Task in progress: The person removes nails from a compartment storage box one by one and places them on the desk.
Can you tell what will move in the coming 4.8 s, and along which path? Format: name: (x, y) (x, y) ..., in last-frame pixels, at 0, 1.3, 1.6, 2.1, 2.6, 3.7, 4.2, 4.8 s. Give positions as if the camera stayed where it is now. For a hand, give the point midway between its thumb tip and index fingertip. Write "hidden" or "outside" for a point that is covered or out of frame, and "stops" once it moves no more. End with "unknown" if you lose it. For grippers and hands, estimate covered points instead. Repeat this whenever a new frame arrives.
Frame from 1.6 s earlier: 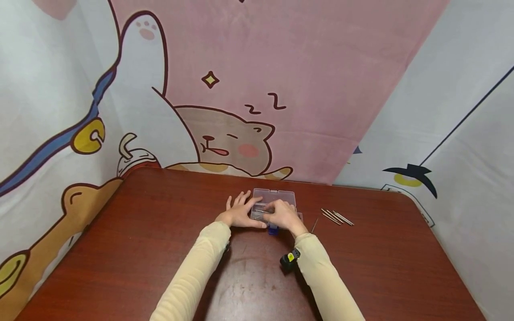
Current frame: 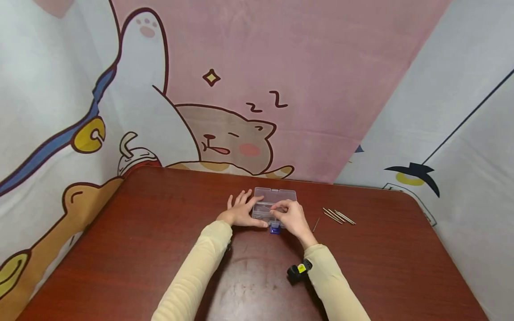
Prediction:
thin metal nail: (273, 210) (310, 213) (319, 216) (327, 215) (326, 215) (330, 217) stops
right hand: (276, 211) (319, 217) (329, 218) (337, 219) (336, 216) (291, 212) (273, 213) (268, 215)

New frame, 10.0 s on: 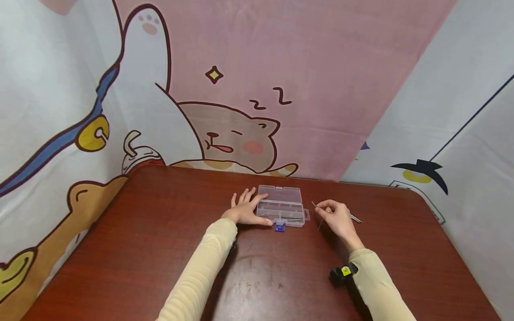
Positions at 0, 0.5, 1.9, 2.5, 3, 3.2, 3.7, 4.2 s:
right hand: (323, 208) (330, 209) (311, 216) (302, 220) (299, 223) stops

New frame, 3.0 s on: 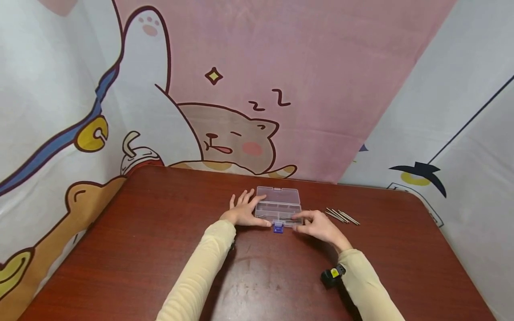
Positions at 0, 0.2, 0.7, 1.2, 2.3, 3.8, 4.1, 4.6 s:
thin metal nail: hidden hidden hidden hidden (286, 223) (312, 211) (314, 213) (317, 215)
right hand: (298, 225) (298, 226) (298, 227) (297, 228) (292, 228) (319, 208) (322, 212) (326, 217)

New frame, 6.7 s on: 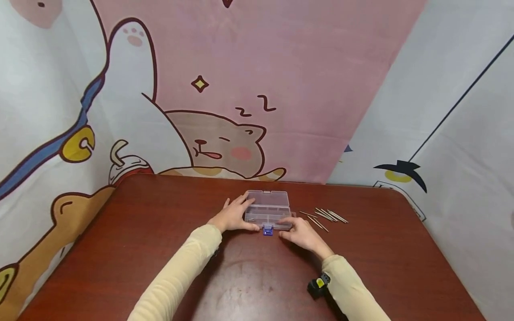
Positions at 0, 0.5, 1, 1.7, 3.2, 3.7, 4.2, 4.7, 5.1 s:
thin metal nail: hidden hidden (278, 227) (280, 226) (312, 224) (323, 222) (325, 222) hidden hidden
right hand: (284, 229) (282, 231) (284, 230) (285, 228) (320, 226) (333, 225) (335, 224) (330, 218) (318, 217)

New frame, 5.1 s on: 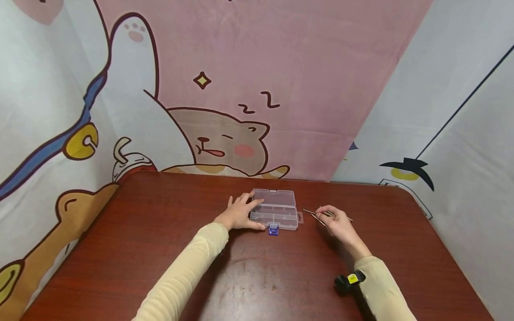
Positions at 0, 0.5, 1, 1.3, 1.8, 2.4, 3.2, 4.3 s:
right hand: (322, 216) (303, 219) (291, 225) stops

